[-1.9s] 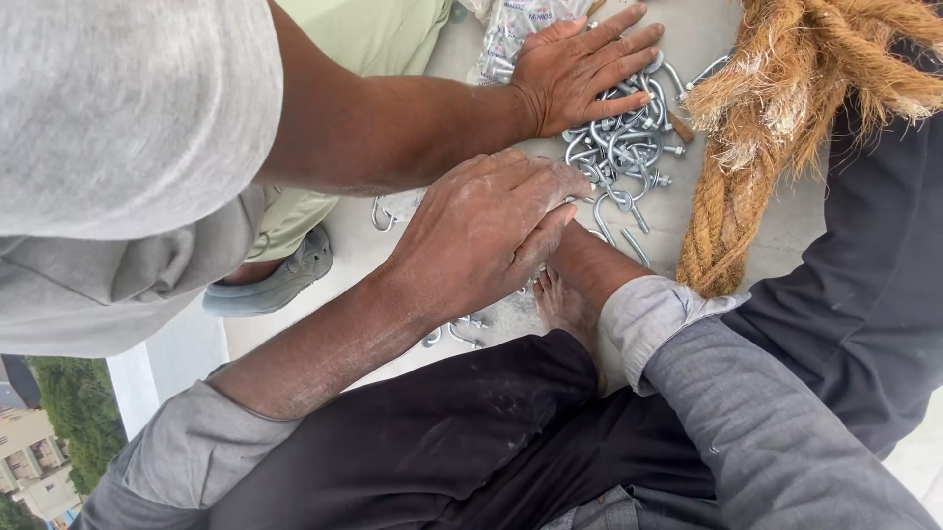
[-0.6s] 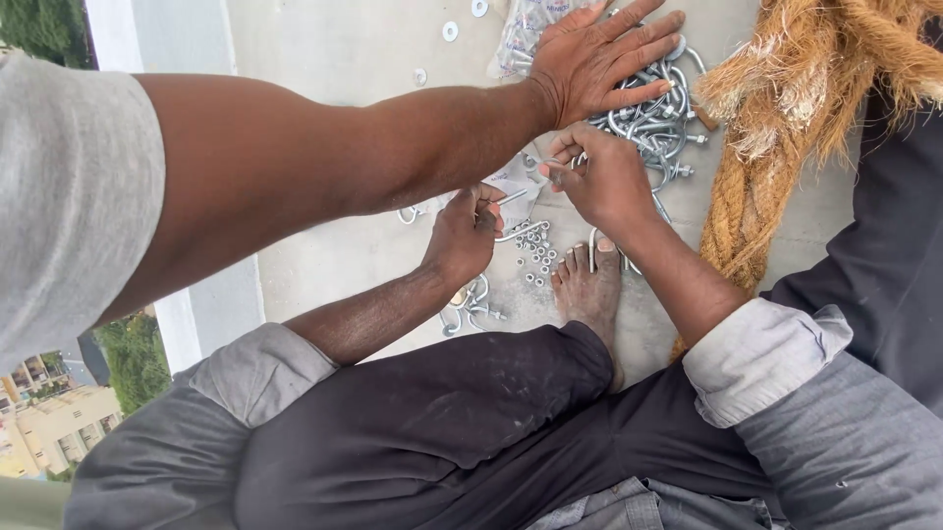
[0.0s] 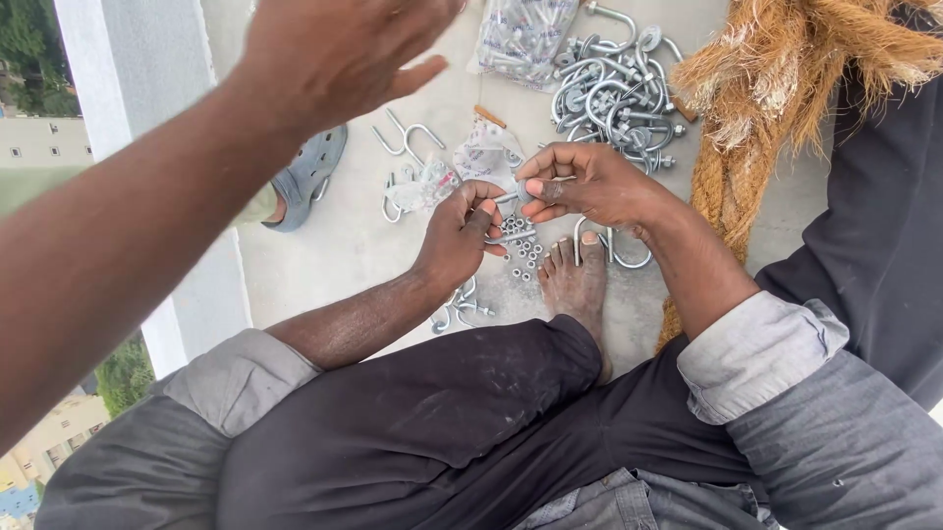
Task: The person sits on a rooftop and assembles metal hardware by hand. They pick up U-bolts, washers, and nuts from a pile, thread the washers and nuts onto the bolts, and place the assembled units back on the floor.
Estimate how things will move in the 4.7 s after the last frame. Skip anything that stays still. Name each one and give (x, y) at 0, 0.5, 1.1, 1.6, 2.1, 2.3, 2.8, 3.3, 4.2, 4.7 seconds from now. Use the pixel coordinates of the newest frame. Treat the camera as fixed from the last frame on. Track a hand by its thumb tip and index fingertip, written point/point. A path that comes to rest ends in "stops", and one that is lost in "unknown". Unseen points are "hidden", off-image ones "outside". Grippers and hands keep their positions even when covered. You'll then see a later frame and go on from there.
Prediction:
silver U-bolt: (498, 219) (474, 209) (479, 214) (479, 218) (482, 238) (476, 225) (480, 218) (477, 219) (468, 209) (469, 204)
flat metal washer: (528, 184) (501, 179) (502, 190) hidden hidden hidden hidden hidden hidden hidden
small hex nut: hidden hidden hidden hidden hidden (514, 188) (506, 196) (499, 193) (487, 181) (486, 175)
left hand: (492, 207)/(504, 202) (473, 179)/(478, 200) (481, 177)/(483, 203) (486, 181)/(478, 194) (491, 199)/(491, 226) (486, 193)/(476, 207) (487, 184)/(478, 206) (493, 189)/(474, 205) (473, 177)/(461, 196) (470, 173)/(463, 195)
right hand: (532, 182)/(521, 178) (510, 182)/(509, 173) (517, 191)/(504, 173) (504, 236)/(495, 187) (532, 233)/(521, 217) (516, 199)/(511, 173) (506, 206)/(503, 187) (497, 196)/(513, 188) (558, 148)/(499, 171) (549, 147)/(501, 182)

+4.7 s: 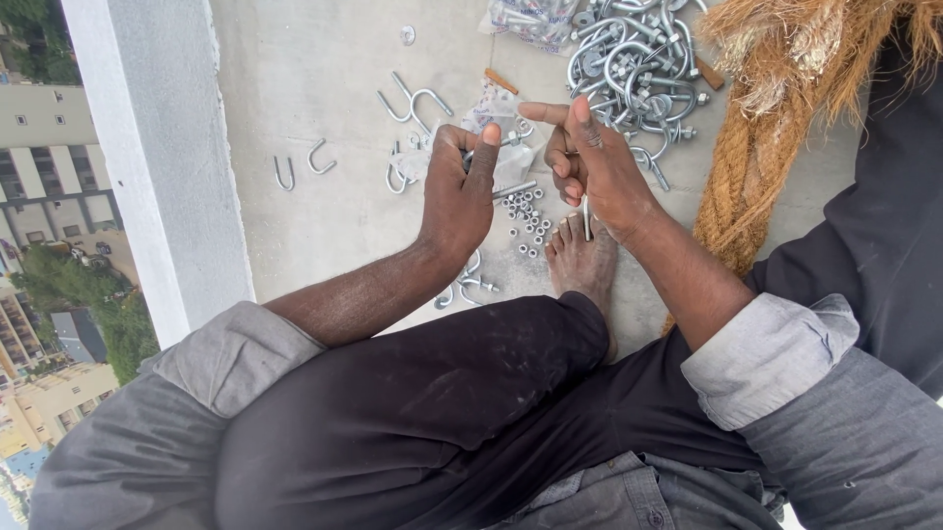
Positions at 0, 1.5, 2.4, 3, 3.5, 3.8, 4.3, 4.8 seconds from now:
silver U-bolt: (492, 169) (493, 166) (487, 168) (487, 153) (486, 150) (489, 152) (487, 148) (494, 154)
small hex nut: (513, 137) (504, 134) (501, 129) (498, 125) (496, 119) (496, 123) (496, 118) (505, 125)
left hand: (496, 135)/(486, 161) (486, 126)/(483, 157) (490, 121)/(478, 164) (468, 118)/(478, 146) (471, 113)/(472, 139) (475, 117)/(474, 143) (473, 114)/(472, 141) (482, 117)/(478, 142)
right hand: (584, 104)/(526, 148) (540, 160)/(536, 176) (533, 191)/(524, 166) (523, 177)/(527, 158) (529, 176)/(553, 197) (530, 167)/(543, 185) (544, 151)/(554, 197) (527, 168)/(539, 189)

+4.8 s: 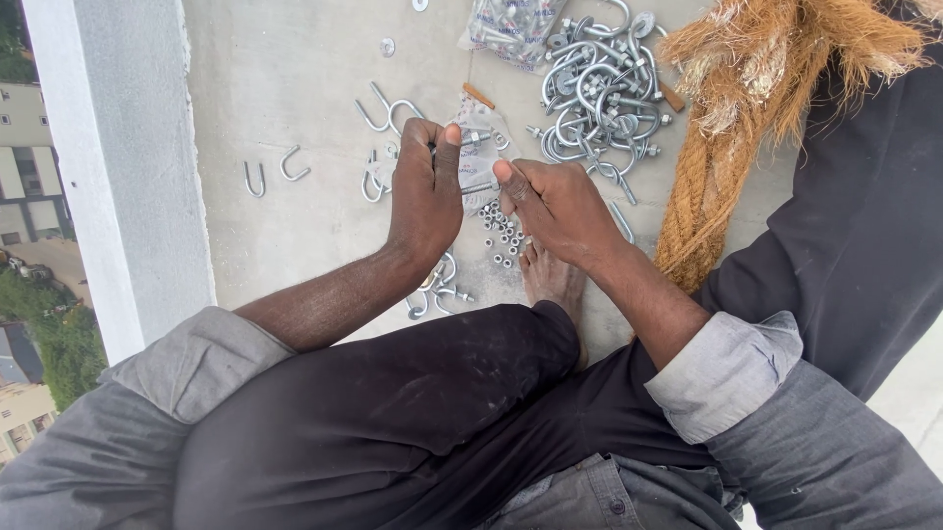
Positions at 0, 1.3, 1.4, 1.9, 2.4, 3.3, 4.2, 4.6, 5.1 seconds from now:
silver U-bolt: (464, 165) (465, 165) (466, 168) (548, 63) (556, 84) hidden hidden hidden hidden
silver U-bolt: hidden hidden hidden (570, 210) (562, 219) (469, 166) (450, 150) (458, 166) (461, 164)
flat metal washer: hidden hidden hidden hidden hidden (524, 152) (489, 127) (491, 137) (489, 135)
left hand: (452, 129)/(449, 153) (455, 125)/(453, 150) (458, 128)/(456, 152) (488, 160)/(458, 174) (481, 163)/(468, 173) (465, 176)/(471, 165) (443, 138)/(448, 136) (453, 136)/(458, 152) (452, 134)/(461, 150)
right hand: (494, 178)/(506, 199) (502, 170)/(515, 206) (499, 173)/(512, 187) (569, 89)/(581, 115) (569, 204)/(555, 186) (521, 152)/(525, 147) (496, 119)/(496, 124) (504, 132)/(497, 128) (505, 136)/(500, 131)

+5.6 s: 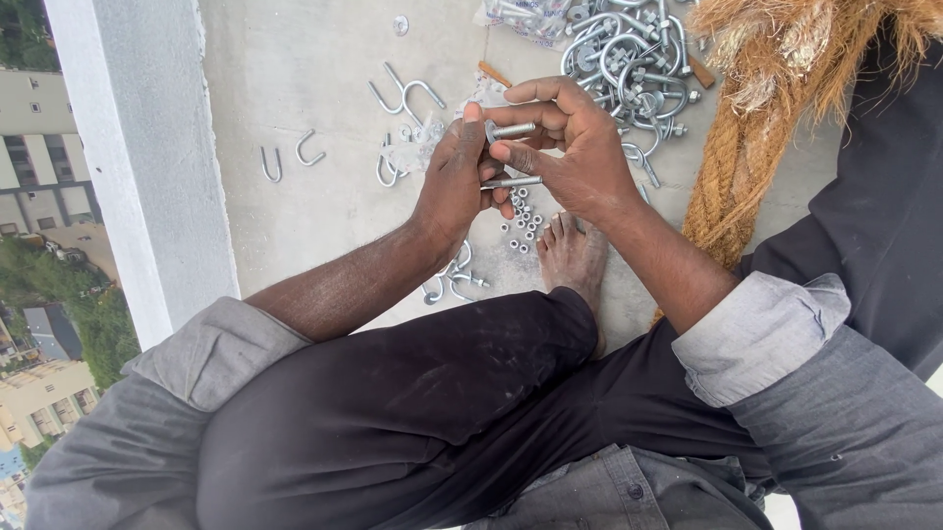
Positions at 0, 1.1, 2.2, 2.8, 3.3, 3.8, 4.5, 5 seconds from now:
silver U-bolt: (498, 158) (487, 140) (489, 138) (492, 146) (489, 153) (490, 147) (483, 138) (481, 136)
flat metal washer: (491, 131) (452, 122) (455, 119) (458, 124) (462, 127) (459, 124) (449, 117) (445, 117)
small hex nut: hidden (539, 97) (525, 107) (529, 117) (530, 131) (528, 121) (515, 112) (507, 108)
left hand: (474, 107)/(511, 129) (474, 90)/(487, 125) (476, 91)/(490, 117) (484, 98)/(491, 129) (487, 105)/(484, 130) (485, 101)/(486, 127) (476, 95)/(479, 123) (467, 93)/(475, 120)
right hand: (499, 148)/(514, 96) (540, 116)/(541, 78) (527, 120)/(527, 95) (522, 130)/(529, 108) (542, 105)/(542, 118) (512, 138)/(535, 123) (546, 110)/(534, 151) (585, 100)/(532, 129)

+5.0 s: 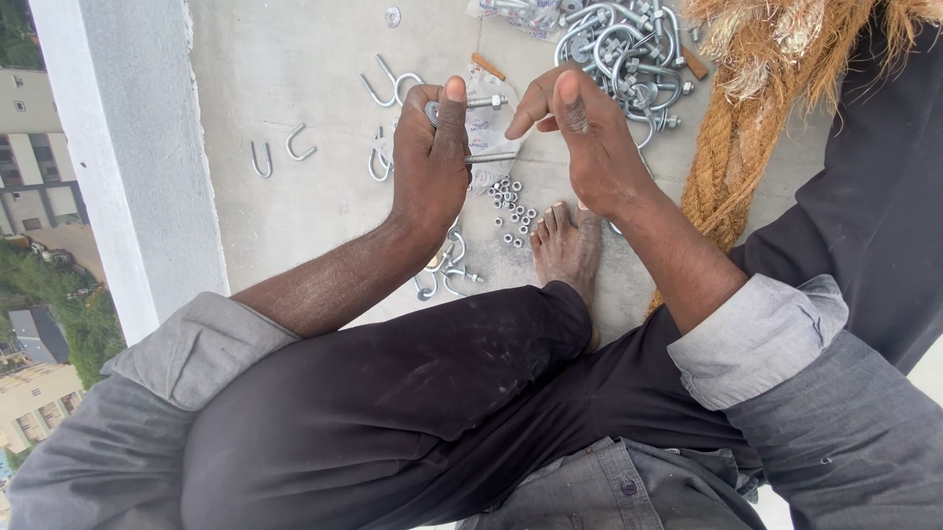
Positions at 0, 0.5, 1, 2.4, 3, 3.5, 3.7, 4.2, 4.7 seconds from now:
silver U-bolt: (470, 131) (473, 133) (470, 134) (466, 125) (470, 117) (460, 123) (461, 123) (464, 115) (441, 96)
flat metal washer: (433, 112) (437, 114) (434, 115) (426, 110) (429, 102) (425, 104) (426, 104) (428, 94) (398, 87)
small hex nut: (497, 102) (496, 104) (489, 103) (481, 92) (485, 85) (484, 91) (485, 89) (486, 79) (455, 56)
small hex nut: hidden hidden hidden (515, 142) (518, 134) (507, 151) (498, 149) (512, 137) (490, 106)
left hand: (455, 86)/(465, 114) (459, 93)/(466, 114) (457, 89)/(467, 112) (445, 84)/(456, 110) (449, 70)/(455, 103) (448, 70)/(449, 103) (449, 70)/(450, 107) (445, 60)/(454, 91) (417, 44)/(437, 74)
right hand: (575, 94)/(523, 123) (573, 95)/(508, 144) (540, 94)/(512, 113) (509, 163)/(524, 133) (506, 156)/(512, 127) (508, 135)/(522, 159) (506, 145)/(508, 150) (555, 119)/(507, 157) (637, 198)/(519, 156)

